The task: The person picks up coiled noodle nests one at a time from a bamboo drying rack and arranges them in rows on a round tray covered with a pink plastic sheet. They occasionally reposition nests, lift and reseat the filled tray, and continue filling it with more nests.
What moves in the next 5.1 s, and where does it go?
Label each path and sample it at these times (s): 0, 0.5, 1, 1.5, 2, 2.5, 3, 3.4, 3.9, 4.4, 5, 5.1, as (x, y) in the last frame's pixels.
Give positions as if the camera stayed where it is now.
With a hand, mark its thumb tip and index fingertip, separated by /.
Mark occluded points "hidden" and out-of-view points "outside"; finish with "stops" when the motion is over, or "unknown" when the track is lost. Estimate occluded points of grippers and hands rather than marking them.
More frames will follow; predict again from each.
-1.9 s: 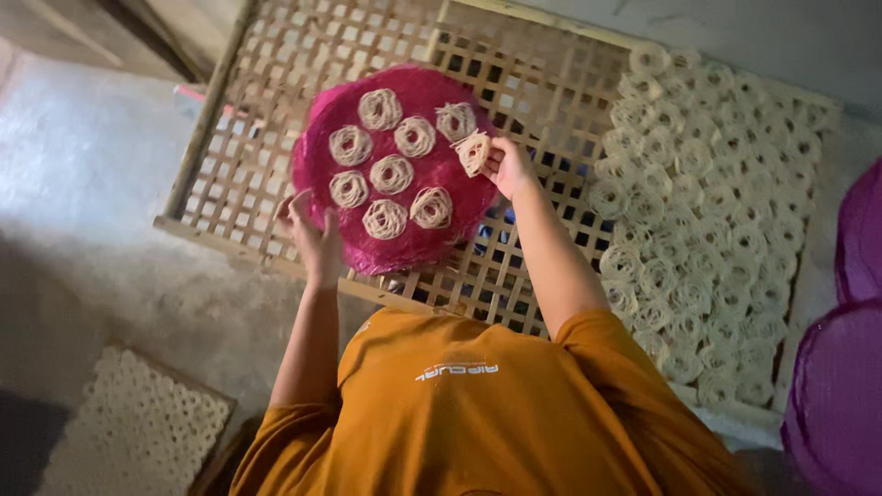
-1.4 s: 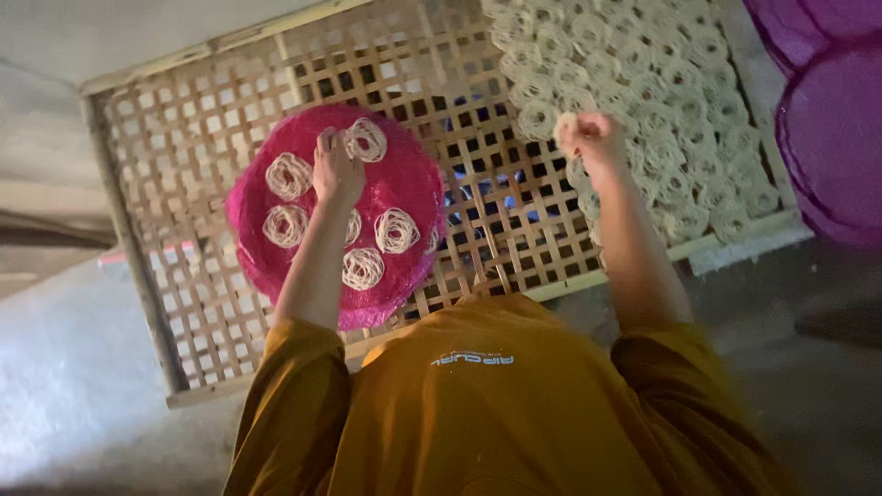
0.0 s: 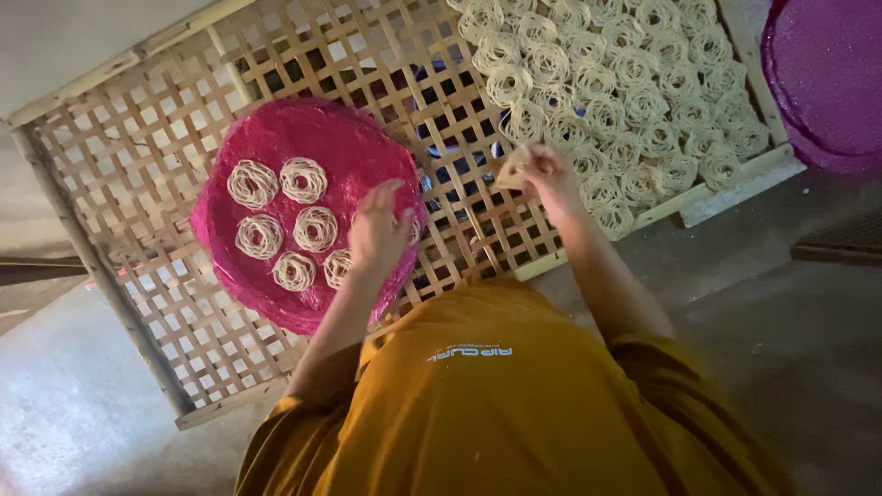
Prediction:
coiled noodle nest: (513, 171) (531, 158) stops
coiled noodle nest: (363, 224) (363, 224) (373, 223) (458, 218) (542, 195) (549, 191) (544, 184) stops
coiled noodle nest: (302, 179) (302, 179) (302, 179) (302, 179) (302, 179) (302, 179) (302, 179) (295, 179) (465, 223) (560, 229) stops
left hand: (412, 211)/(400, 183) (365, 218)/(356, 211) (372, 225)/(364, 220) (462, 259)/(462, 238) (421, 234)/(419, 219) (395, 226)/(393, 211) (293, 166)/(284, 153) (308, 164)/(300, 165) (472, 251)/(476, 233) (484, 270)/(493, 250) (441, 257)/(448, 239) (398, 243)/(403, 228)
right hand: (518, 168)/(519, 153) (543, 153)/(543, 135) (502, 174)/(512, 161) (473, 215)/(466, 206) (556, 183)/(555, 171) (563, 184)/(566, 164) (541, 176)/(547, 161) (483, 186)/(482, 176) (482, 210)/(469, 215) (571, 225)/(567, 215) (577, 220)/(585, 206) (576, 215)/(583, 200)

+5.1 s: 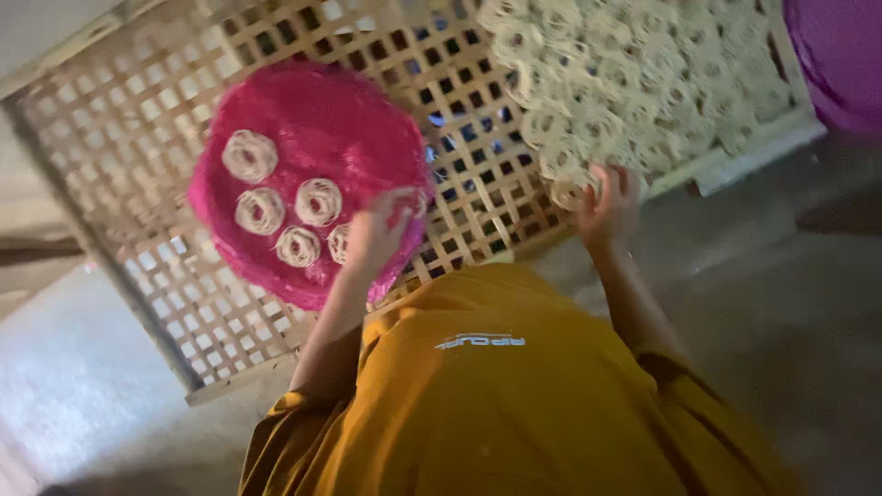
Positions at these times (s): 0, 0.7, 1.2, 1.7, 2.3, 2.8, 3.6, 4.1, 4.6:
coiled noodle nest: (572, 190) (513, 155) stops
coiled noodle nest: (249, 156) (249, 156) (242, 132) (334, 75) outside outside stops
coiled noodle nest: (318, 201) (318, 201) (318, 201) (318, 201) (318, 201) (318, 201) (318, 201) (359, 179) outside
left hand: (401, 215)/(406, 200) (239, 141)/(234, 147) (253, 133)/(247, 136) (350, 92)/(302, 69) (319, 142)/(287, 116) (295, 189)/(263, 162) (305, 183)/(292, 175) (367, 182)/(351, 167) (346, 184)/(336, 158)
right hand: (586, 183)/(593, 167) (368, 150)/(357, 142) (304, 130)/(294, 123) (341, 66)/(345, 67) outside outside (382, 98)/(371, 87) (364, 160)/(361, 176) outside

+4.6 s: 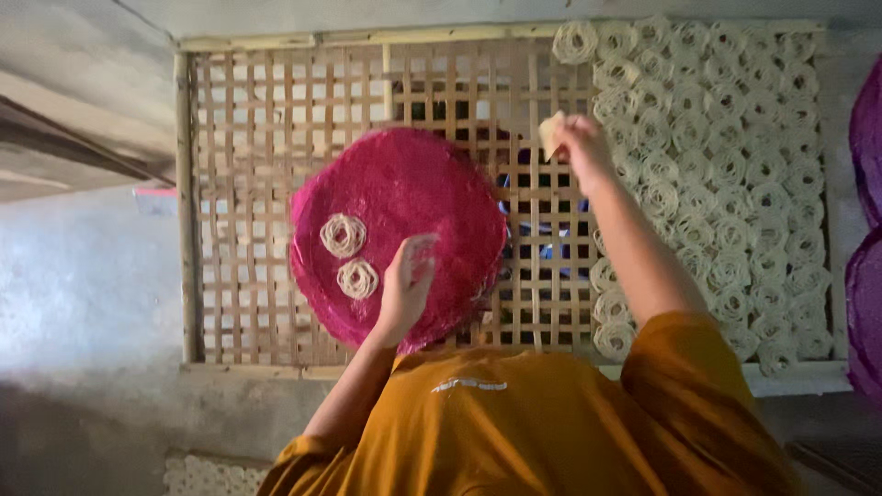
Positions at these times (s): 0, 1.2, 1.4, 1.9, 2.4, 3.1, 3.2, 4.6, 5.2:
coiled noodle nest: (553, 135) (572, 69) stops
coiled noodle nest: (343, 234) (343, 234) (343, 234) (337, 225) (442, 247) (570, 104) stops
coiled noodle nest: (395, 293) (395, 293) (395, 293) (395, 293) (395, 293) (395, 293) (396, 291) (404, 280) (433, 304)
left hand: (430, 262)/(432, 239) (323, 238)/(316, 219) (324, 219)/(312, 213) (336, 207)/(323, 202) (452, 254)/(433, 219) (439, 258)/(424, 226) (419, 259)/(404, 229) (395, 273)/(387, 262) (428, 305)/(427, 294)
right hand: (552, 126)/(552, 131) (589, 44)/(600, 29) (547, 81)/(550, 66) (436, 219)/(432, 211) (443, 216)/(438, 215) (589, 86)/(589, 73) (590, 87)/(592, 70) (447, 262)/(443, 250) (442, 287)/(433, 297)

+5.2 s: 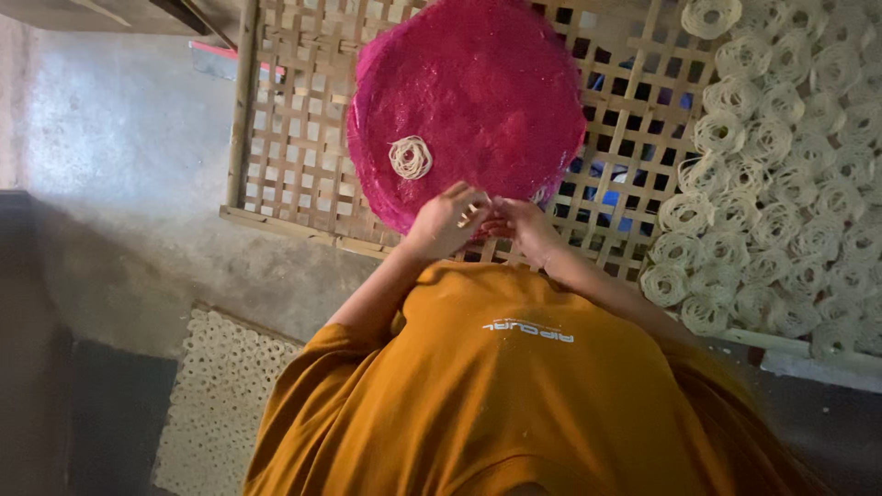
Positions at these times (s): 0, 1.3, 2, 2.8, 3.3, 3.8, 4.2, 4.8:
coiled noodle nest: (485, 215) (720, 46) stops
coiled noodle nest: (409, 157) (414, 161) (417, 161) (462, 179) (672, 123) (691, 104) stops
left hand: (480, 214)/(481, 204) (412, 176)/(409, 152) (405, 156)/(405, 147) (471, 214)/(466, 193) (511, 236)/(525, 210) (496, 231)/(507, 207) (490, 219)/(497, 197) (533, 188)/(524, 144)
right hand: (498, 201)/(485, 211) (714, 56)/(732, 31) (718, 97)/(723, 89) (476, 172)/(465, 181) (671, 113)/(667, 114) (707, 93)/(718, 76) (695, 107)/(718, 88) (570, 137)/(584, 129)

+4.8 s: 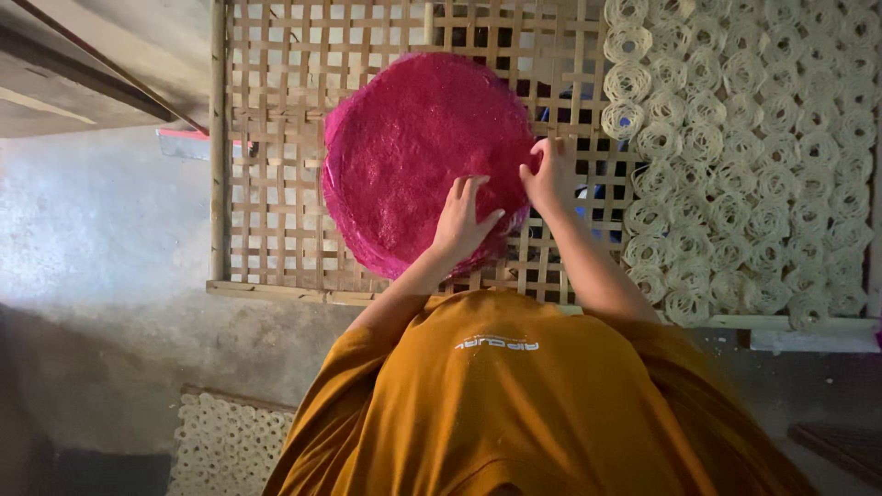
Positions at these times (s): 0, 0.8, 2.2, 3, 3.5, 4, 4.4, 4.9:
pink plastic sheet: (429, 163) (355, 171) (417, 137) (417, 155) stops
coiled noodle nest: hidden (480, 169) (480, 169) (456, 168) (467, 158) (494, 165) (508, 176) (516, 168)
left hand: (499, 214)/(483, 176) (310, 219)/(322, 209) (346, 204)/(346, 191) (424, 189)/(420, 165) (458, 175)/(449, 166) (474, 178)/(474, 150) (484, 174)/(484, 158) (475, 177)/(473, 154)
right hand: (524, 164)/(535, 155) (495, 168)/(498, 147) (507, 179)/(516, 160) (472, 158)/(475, 156) (478, 148)/(478, 149) (510, 161)/(505, 153) (521, 175)/(516, 167) (527, 169)/(524, 153)

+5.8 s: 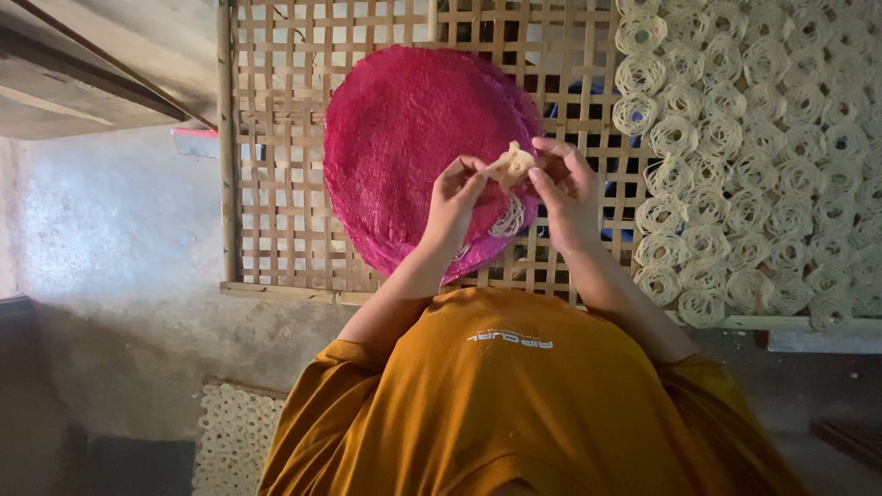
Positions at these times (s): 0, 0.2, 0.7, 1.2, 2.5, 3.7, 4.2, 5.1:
pink plastic sheet: (425, 154) (425, 154) (425, 154) (425, 154) (425, 154) (476, 163) outside hidden
coiled noodle nest: (511, 165) (512, 166) (532, 190) (529, 189) (631, 158) (651, 167) stops
left hand: (484, 174)/(487, 173) (475, 173)/(481, 170) (490, 176)/(521, 187) (499, 173)/(529, 173) (485, 202)/(488, 189) (431, 219)/(435, 209) (463, 210)/(456, 198) (467, 150)/(457, 115)
right hand: (533, 171)/(535, 145) (544, 167)/(545, 144) (541, 183)/(537, 157) (551, 190)/(545, 185) (648, 156)/(655, 142) (539, 163)/(548, 160) outside outside

